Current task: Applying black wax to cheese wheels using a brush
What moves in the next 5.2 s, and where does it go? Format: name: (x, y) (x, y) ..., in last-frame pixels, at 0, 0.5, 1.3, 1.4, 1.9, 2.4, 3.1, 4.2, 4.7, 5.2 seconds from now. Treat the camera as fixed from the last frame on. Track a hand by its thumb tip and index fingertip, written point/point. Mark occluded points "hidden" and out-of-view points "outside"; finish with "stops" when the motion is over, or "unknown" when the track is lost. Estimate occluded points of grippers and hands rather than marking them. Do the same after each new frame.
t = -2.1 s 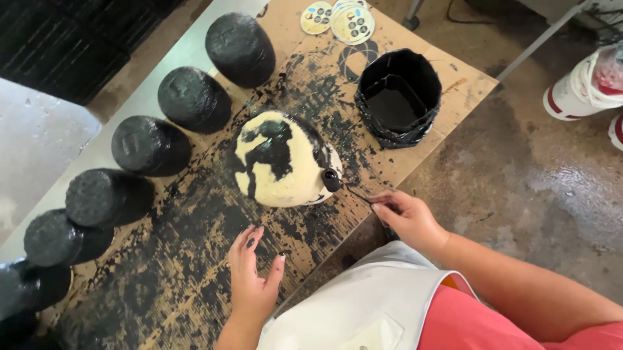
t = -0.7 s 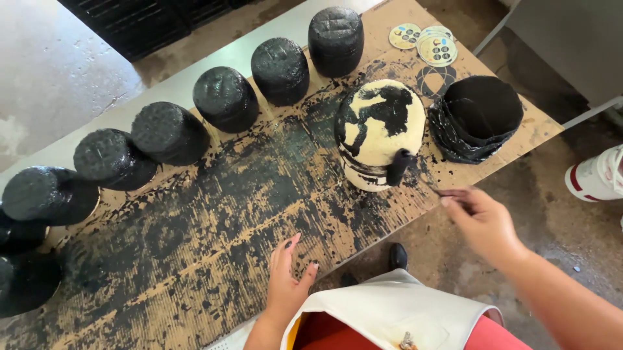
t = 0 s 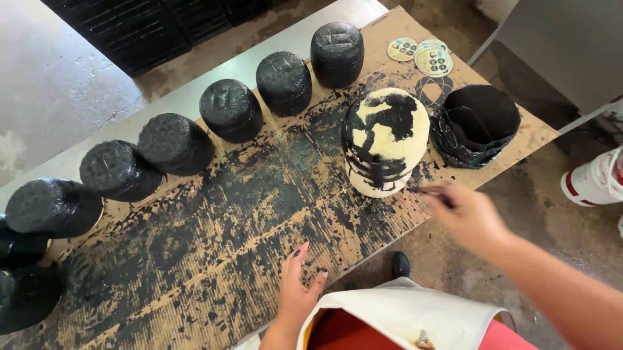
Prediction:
small black paint roller: (378, 173) (388, 178) (359, 170) (354, 166) (387, 163) (389, 163) (372, 179) (368, 185) (421, 157) (422, 138)
left hand: (323, 271)/(308, 243) (322, 277)/(305, 249) (323, 277)/(307, 249) (325, 277)/(309, 248) (327, 277)/(309, 249) (332, 274)/(317, 247) (358, 261)/(344, 237) (379, 264)/(354, 239) (390, 267)/(365, 246) (396, 269)/(367, 251)
right hand: (426, 200)/(424, 191) (427, 216)/(425, 209) (393, 208)/(384, 213) (380, 205)/(369, 210) (419, 209)/(416, 225) (428, 204)/(441, 225) (413, 205)/(425, 221) (418, 195)/(430, 205) (475, 151)/(494, 149) (468, 149)/(459, 153)

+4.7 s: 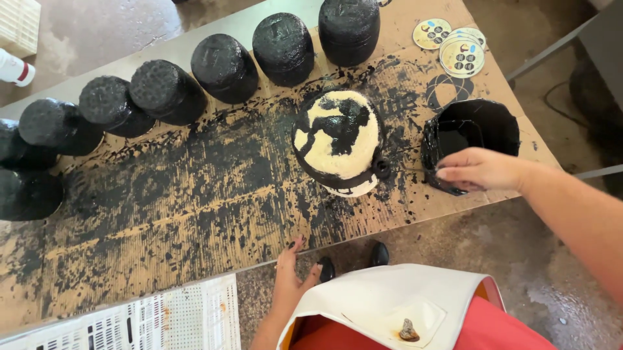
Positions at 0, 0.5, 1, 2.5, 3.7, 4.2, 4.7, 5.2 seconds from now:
small black paint roller: (382, 167) (394, 146) (345, 194) (382, 134) (364, 191) (382, 180) (354, 196) (382, 183)
left hand: (317, 265)/(302, 238) (320, 268)/(302, 243) (330, 261)/(312, 234) (337, 259)/(321, 234) (302, 259)/(298, 232) (298, 261)/(296, 235) (292, 262)/(289, 232) (288, 266)/(283, 236)
right hand: (438, 177)/(460, 181) (435, 172)/(431, 173) (389, 199)/(409, 212) (405, 174)/(404, 196) (383, 231)/(378, 232) (400, 218)/(393, 222) (375, 232)/(373, 233) (408, 225)/(396, 231)

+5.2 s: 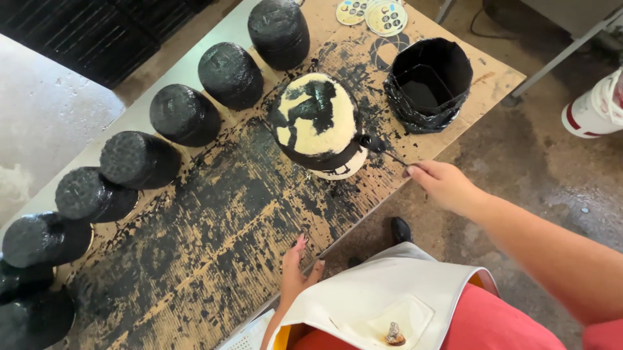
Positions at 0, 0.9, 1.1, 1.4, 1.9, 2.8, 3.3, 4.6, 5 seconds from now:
small black paint roller: (372, 144) (354, 158) (311, 172) (319, 173) (302, 166) (310, 152) (355, 104) (423, 86) (424, 81)
left hand: (323, 261)/(306, 237) (314, 266)/(300, 245) (315, 265)/(299, 241) (314, 267)/(295, 240) (318, 265)/(301, 239) (324, 248)/(313, 233) (332, 238)/(319, 224) (358, 230)/(329, 215) (359, 231)/(329, 218)
right hand: (412, 168)/(404, 180) (399, 186)/(397, 184) (350, 195)/(353, 192) (356, 192)/(358, 201) (339, 190)/(344, 187) (363, 156)/(367, 173) (408, 88)/(430, 97) (449, 79)/(445, 78) (452, 72)/(446, 71)

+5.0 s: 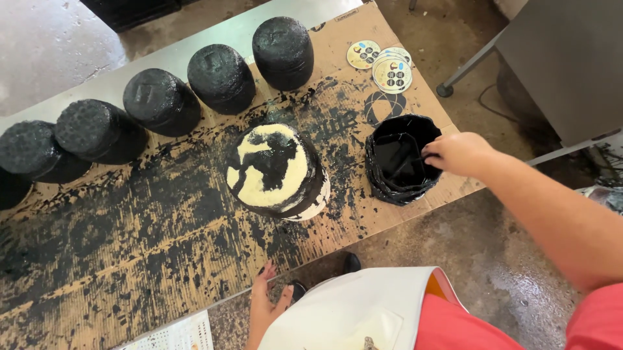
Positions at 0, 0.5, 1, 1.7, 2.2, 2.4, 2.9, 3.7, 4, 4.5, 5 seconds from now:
small black paint roller: (401, 157) (397, 160) (393, 157) (406, 146) (250, 159) (254, 157) (253, 126) (298, 124) (241, 126) (246, 122) (256, 121)
left hand: (290, 285)/(268, 260) (295, 281)/(279, 260) (292, 284)/(273, 260) (299, 281)/(282, 257) (287, 284)/(271, 261) (277, 286)/(262, 264) (261, 286)/(244, 260) (248, 279)/(232, 258) (258, 274)/(242, 249) (253, 273)/(241, 248) (248, 275)/(239, 250)
right hand: (428, 160)/(425, 154) (422, 162)/(420, 160) (439, 155)/(434, 154) (455, 162)/(447, 157) (305, 156)/(299, 147) (304, 151)/(299, 142) (295, 117)/(300, 108) (341, 104)/(336, 100) (279, 121)/(281, 112) (293, 117)/(289, 114) (287, 105)/(299, 105)

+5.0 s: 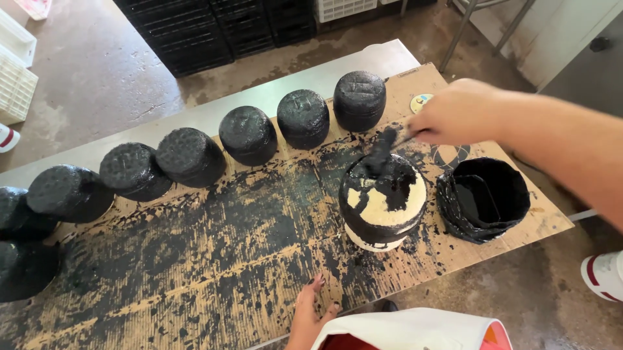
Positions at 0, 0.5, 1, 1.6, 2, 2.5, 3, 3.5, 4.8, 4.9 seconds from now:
small black paint roller: (381, 151) (356, 174) (357, 188) (399, 202) (361, 214) (377, 190) (419, 173) (418, 174) (416, 221) (417, 210)
left hand: (338, 301)/(323, 277) (335, 308)/(316, 275) (332, 307)/(324, 288) (320, 310)/(312, 290) (325, 313)/(317, 287) (327, 311)/(317, 282) (334, 308)/(322, 279) (340, 306)/(332, 286) (348, 303)/(337, 286) (350, 303)/(338, 287)
right hand: (418, 138)/(422, 139) (398, 170)/(407, 162) (397, 188)/(407, 183) (449, 210)/(451, 204) (411, 213)/(403, 205) (430, 194)/(425, 176) (461, 210)/(453, 199) (463, 214)/(452, 201) (452, 269)/(450, 255) (452, 258)/(448, 257)

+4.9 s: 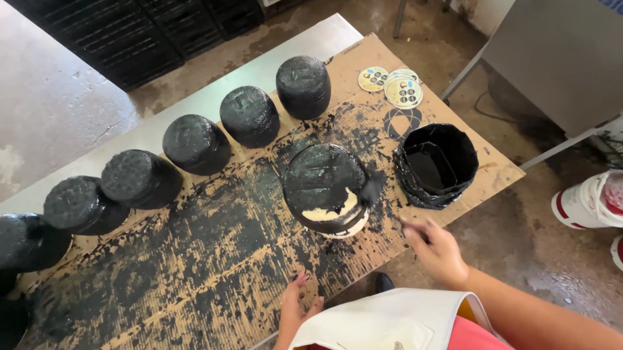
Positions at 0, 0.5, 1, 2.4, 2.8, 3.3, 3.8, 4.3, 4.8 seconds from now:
small black paint roller: (371, 191) (360, 201) (341, 214) (332, 229) (331, 228) (365, 219) (352, 225) (335, 236) (370, 198)
left hand: (322, 294)/(310, 280) (323, 299)/(308, 275) (319, 304)/(305, 282) (317, 305)/(308, 284) (323, 303)/(312, 281) (335, 299)/(317, 274) (348, 297)/(325, 275) (353, 300)/(331, 281) (352, 303)/(329, 282)
right hand: (409, 231)/(407, 230) (404, 239)/(404, 234) (411, 223)/(391, 218) (401, 240)/(378, 230) (401, 238)/(380, 230) (428, 223)/(414, 216) (420, 215)/(405, 218) (393, 225)/(380, 224) (428, 203)/(425, 188)

